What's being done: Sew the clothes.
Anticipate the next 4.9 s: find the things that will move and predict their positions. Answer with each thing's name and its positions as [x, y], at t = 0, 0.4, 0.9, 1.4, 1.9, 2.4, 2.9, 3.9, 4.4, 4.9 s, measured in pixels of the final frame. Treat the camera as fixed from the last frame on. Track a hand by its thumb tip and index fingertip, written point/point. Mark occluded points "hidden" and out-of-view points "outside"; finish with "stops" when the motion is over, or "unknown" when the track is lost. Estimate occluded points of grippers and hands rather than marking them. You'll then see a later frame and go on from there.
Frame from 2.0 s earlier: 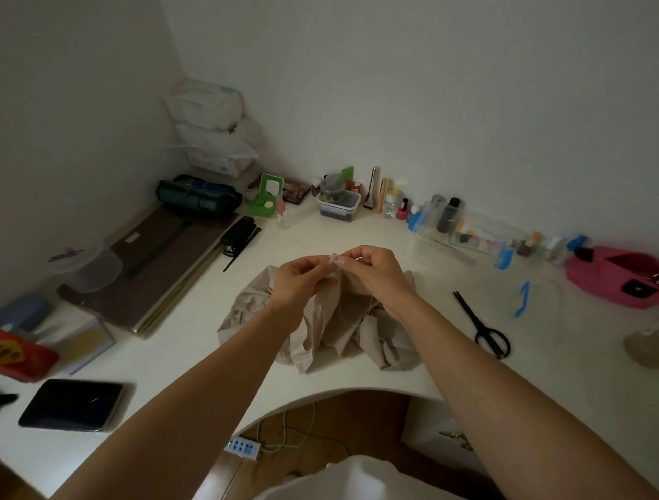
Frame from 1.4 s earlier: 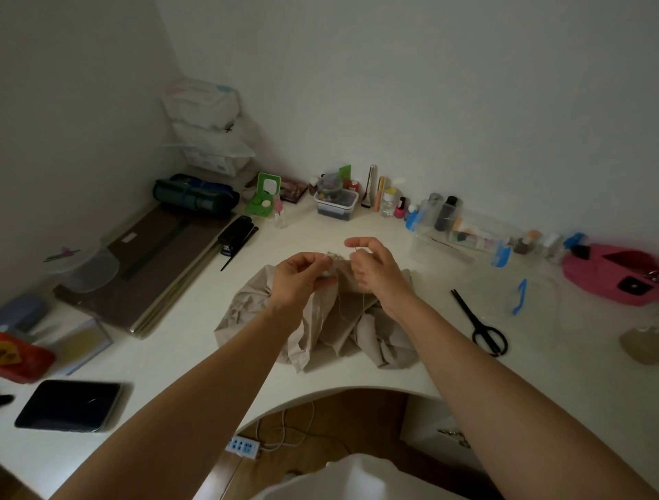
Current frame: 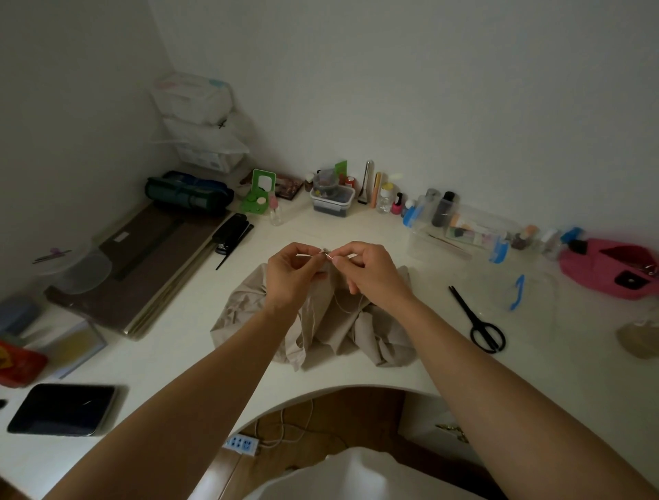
sewing needle with thread: [328, 255] [327, 255] [327, 256] [327, 256] hidden hidden hidden [323, 249] [329, 254] [342, 261]
left hand: [324, 258]/[321, 257] [319, 256]/[318, 255] [324, 259]/[321, 259] [321, 257]/[322, 258] [319, 259]/[323, 263] [321, 258]/[324, 263] [326, 253]/[332, 259] [329, 256]/[337, 264] [337, 264]/[339, 270] [342, 271]/[341, 274]
right hand: [334, 255]/[330, 255] [332, 256]/[323, 252] [333, 255]/[327, 254] [334, 254]/[329, 255] [337, 259]/[326, 256] [337, 262]/[328, 261] [339, 260]/[330, 258] [341, 258]/[336, 250] [351, 248]/[336, 250] [341, 242]/[336, 246]

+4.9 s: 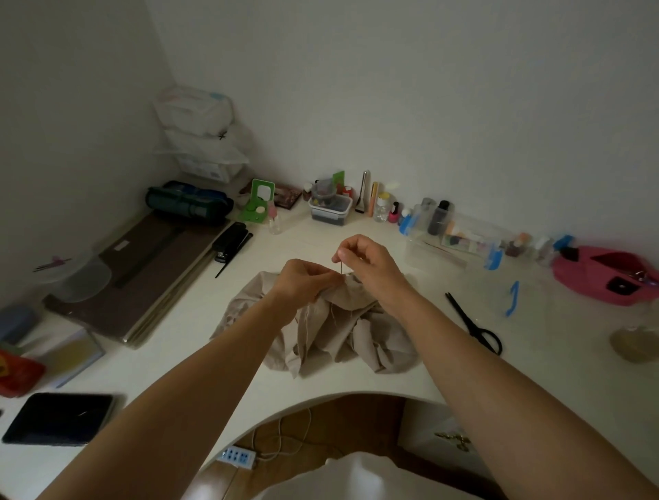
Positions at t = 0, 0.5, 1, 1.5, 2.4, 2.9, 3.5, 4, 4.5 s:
sewing needle with thread: [341, 267] [387, 234] [350, 273] [405, 228] [353, 272] hidden hidden hidden hidden
left hand: [340, 277]/[340, 280] [337, 281]/[334, 281] [335, 286]/[332, 287] [337, 288]/[334, 288] [338, 286]/[336, 286] [336, 278]/[338, 281] [313, 257]/[319, 257] [281, 262]/[289, 262] [273, 261]/[283, 261]
right hand: [340, 248]/[335, 252] [378, 233]/[377, 234] [344, 285]/[342, 289] [400, 230]/[405, 233] [346, 282]/[344, 286] [338, 276]/[341, 278] [342, 285]/[347, 290] [355, 290]/[375, 302] [358, 292]/[364, 298]

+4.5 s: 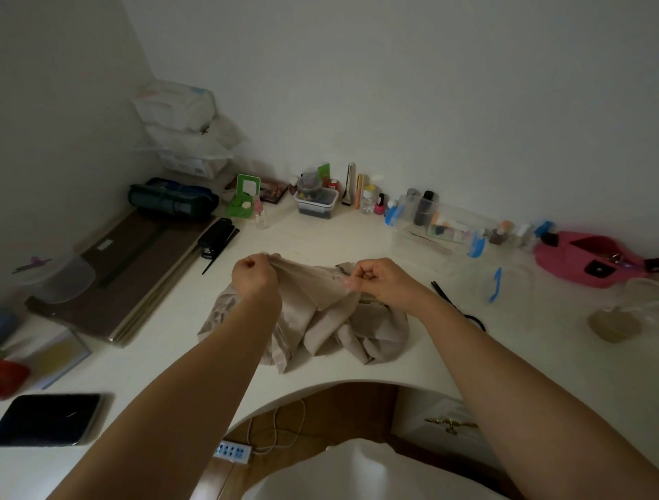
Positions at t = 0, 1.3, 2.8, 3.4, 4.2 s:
left hand: [257, 255]/[267, 255] [274, 247]/[280, 247] [332, 270]/[330, 271] [329, 267]/[328, 266] [328, 268]/[329, 264]
right hand: [343, 282]/[348, 288] [340, 284]/[342, 289] [342, 264]/[336, 261] [345, 267]/[337, 266] [343, 267]/[332, 264]

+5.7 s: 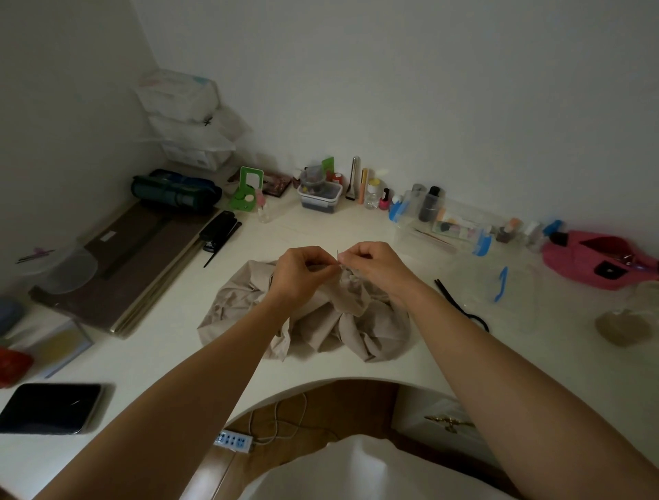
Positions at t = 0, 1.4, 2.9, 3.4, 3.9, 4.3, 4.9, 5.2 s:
sewing needle with thread: [338, 256] [395, 238] [353, 254] [333, 261] [331, 260] [332, 257] [332, 247] [333, 248]
left hand: [339, 267]/[338, 266] [326, 268]/[327, 267] [336, 273]/[336, 272] [327, 260]/[327, 260] [326, 261]/[327, 259] [329, 257]/[326, 258] [336, 253]/[335, 255] [333, 258]/[335, 257]
right hand: [339, 251]/[336, 257] [390, 240]/[401, 252] [352, 252]/[349, 249] [339, 264]/[331, 262] [340, 266]/[332, 260] [341, 261]/[333, 260] [335, 249]/[342, 256] [362, 244]/[344, 234]

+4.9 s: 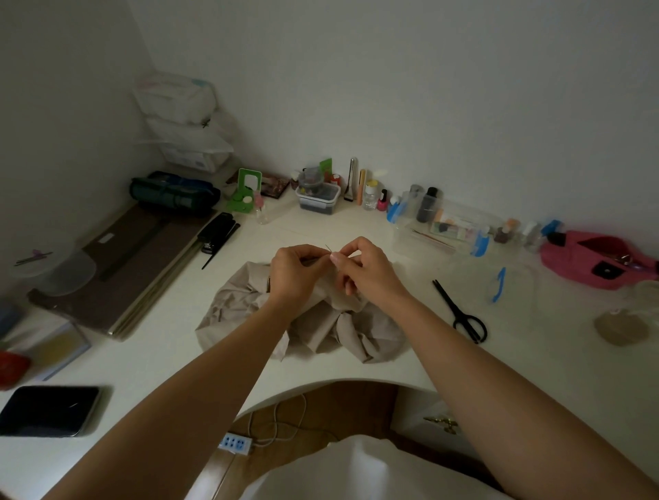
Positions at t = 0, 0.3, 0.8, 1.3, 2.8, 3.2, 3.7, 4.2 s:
sewing needle with thread: [329, 248] [331, 249] [336, 255] [325, 252] [326, 245] [331, 247] [367, 228] [340, 252]
left hand: [333, 254]/[332, 256] [330, 259]/[332, 258] [334, 266]/[336, 267] [324, 261]/[326, 260] [328, 253]/[327, 253] [330, 257]/[331, 257] [333, 267]/[335, 269] [331, 261]/[333, 262]
right hand: [332, 251]/[340, 257] [359, 245]/[342, 235] [343, 255]/[344, 265] [339, 253]/[342, 260] [333, 269]/[337, 273] [344, 235]/[339, 238] [384, 209]/[378, 209] [345, 248]/[336, 251]

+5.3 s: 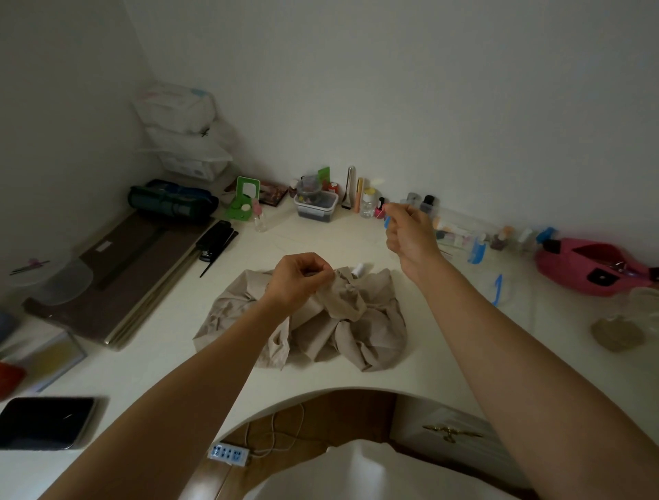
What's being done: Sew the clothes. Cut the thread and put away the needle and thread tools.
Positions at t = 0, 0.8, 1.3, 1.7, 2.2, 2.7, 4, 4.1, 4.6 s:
black scissors: hidden hidden hidden hidden hidden hidden [442, 316] [443, 320] [446, 343]
left hand: [330, 274]/[331, 276] [333, 275]/[334, 277] [335, 267]/[338, 274] [334, 266]/[337, 270] [338, 270]/[339, 275] [372, 275]/[370, 281] [390, 311]/[390, 316] stops
right hand: [385, 208]/[392, 215] [352, 251]/[340, 250] [342, 260]/[338, 268] [342, 258]/[339, 262] [348, 258]/[344, 261] [387, 257]/[380, 244] [446, 333]/[447, 337] [443, 334]/[454, 343] [447, 332]/[456, 374]

